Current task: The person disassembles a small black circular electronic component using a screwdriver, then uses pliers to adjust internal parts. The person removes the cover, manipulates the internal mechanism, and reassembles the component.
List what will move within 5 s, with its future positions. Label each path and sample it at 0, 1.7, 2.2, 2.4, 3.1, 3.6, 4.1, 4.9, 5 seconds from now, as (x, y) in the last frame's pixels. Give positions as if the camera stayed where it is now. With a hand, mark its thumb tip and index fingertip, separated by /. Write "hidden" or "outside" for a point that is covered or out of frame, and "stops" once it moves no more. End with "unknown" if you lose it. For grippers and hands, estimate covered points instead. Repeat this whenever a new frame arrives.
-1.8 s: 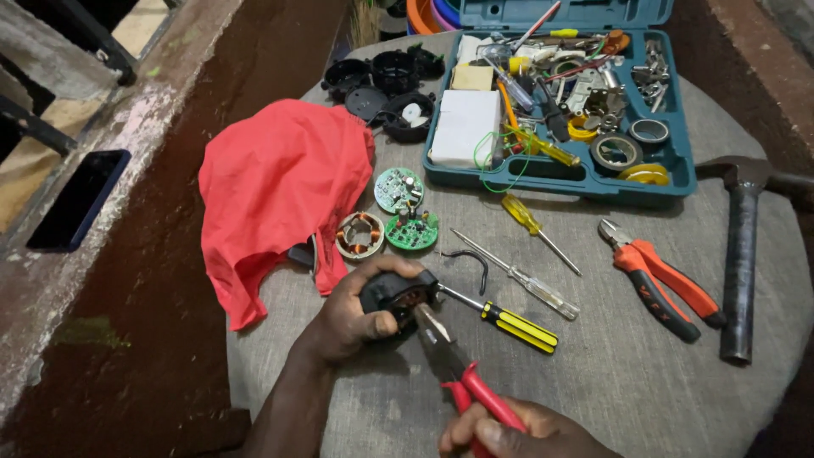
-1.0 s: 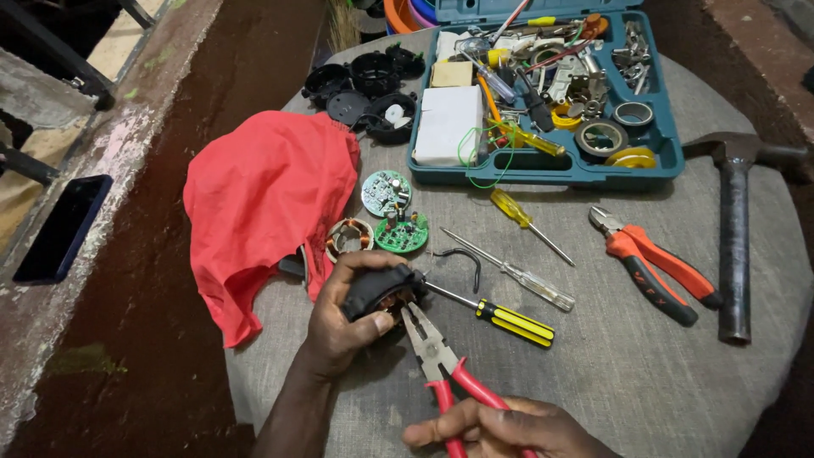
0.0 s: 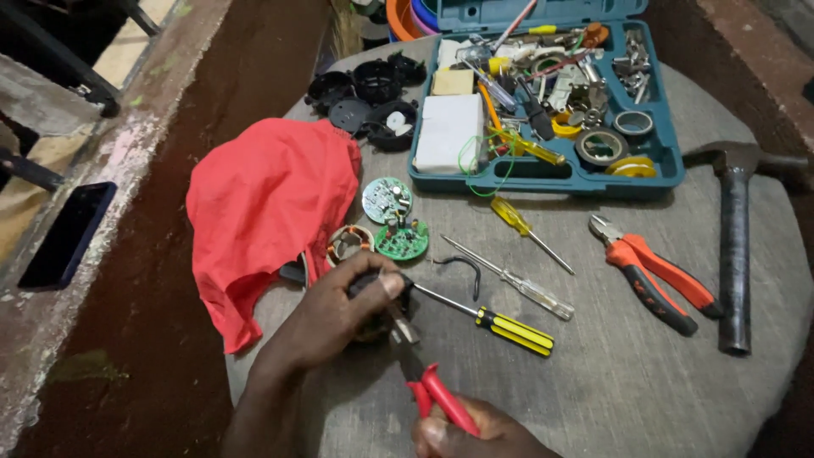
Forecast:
black round motor housing: (379, 308) (363, 304) (373, 296) (377, 295) (366, 295) (365, 311) (354, 329) (303, 360) (303, 360)
red-handled combination pliers: (422, 375) (419, 367) (428, 356) (423, 363) (425, 399) (480, 331) (465, 326) (451, 334) (435, 335)
left hand: (397, 281)/(398, 285) (333, 297)/(355, 272) (341, 298)/(370, 246) (353, 283)/(367, 271) (346, 261)/(356, 272) (329, 280)/(349, 276) (411, 365)/(375, 331) (281, 404)/(249, 312) (273, 406)/(250, 311)
right hand: (420, 422)/(425, 442) (449, 409)/(401, 430) (442, 390)/(434, 419) (428, 419)/(435, 430) (423, 413)/(437, 423) (467, 393)/(471, 393) (464, 394)/(473, 364) (456, 381)/(475, 347) (441, 367)/(451, 343)

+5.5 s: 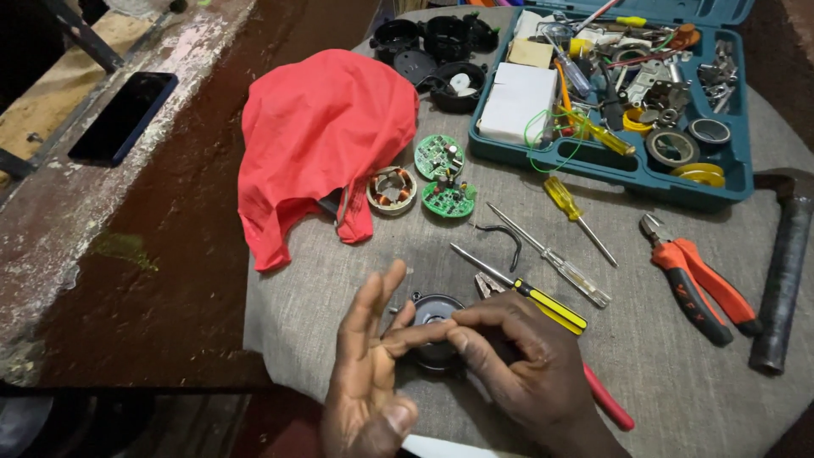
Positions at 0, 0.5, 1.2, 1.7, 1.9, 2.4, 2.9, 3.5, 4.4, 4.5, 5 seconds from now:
black round motor housing: (435, 328) (435, 328) (435, 328) (435, 328) (435, 328) (435, 328) (435, 328) (435, 328) (435, 328) (414, 354) (413, 363)
left hand: (411, 404)/(375, 278) (431, 415)/(396, 281) outside/(457, 324) (503, 452)/(495, 351) outside/(507, 354) (401, 339)/(398, 319) (374, 335)/(373, 310) (396, 357)/(383, 309) (445, 406)/(406, 301) (445, 408)/(406, 295) (446, 401)/(409, 306)
right hand: (455, 335)/(454, 323) (481, 322)/(466, 320) (461, 326)/(456, 326) (475, 327)/(480, 341) (486, 330)/(491, 343) (563, 303)/(563, 348) (620, 288)/(603, 281) (536, 327)/(539, 301) (566, 322)/(568, 310) (575, 321)/(578, 310) (601, 250)/(595, 241)

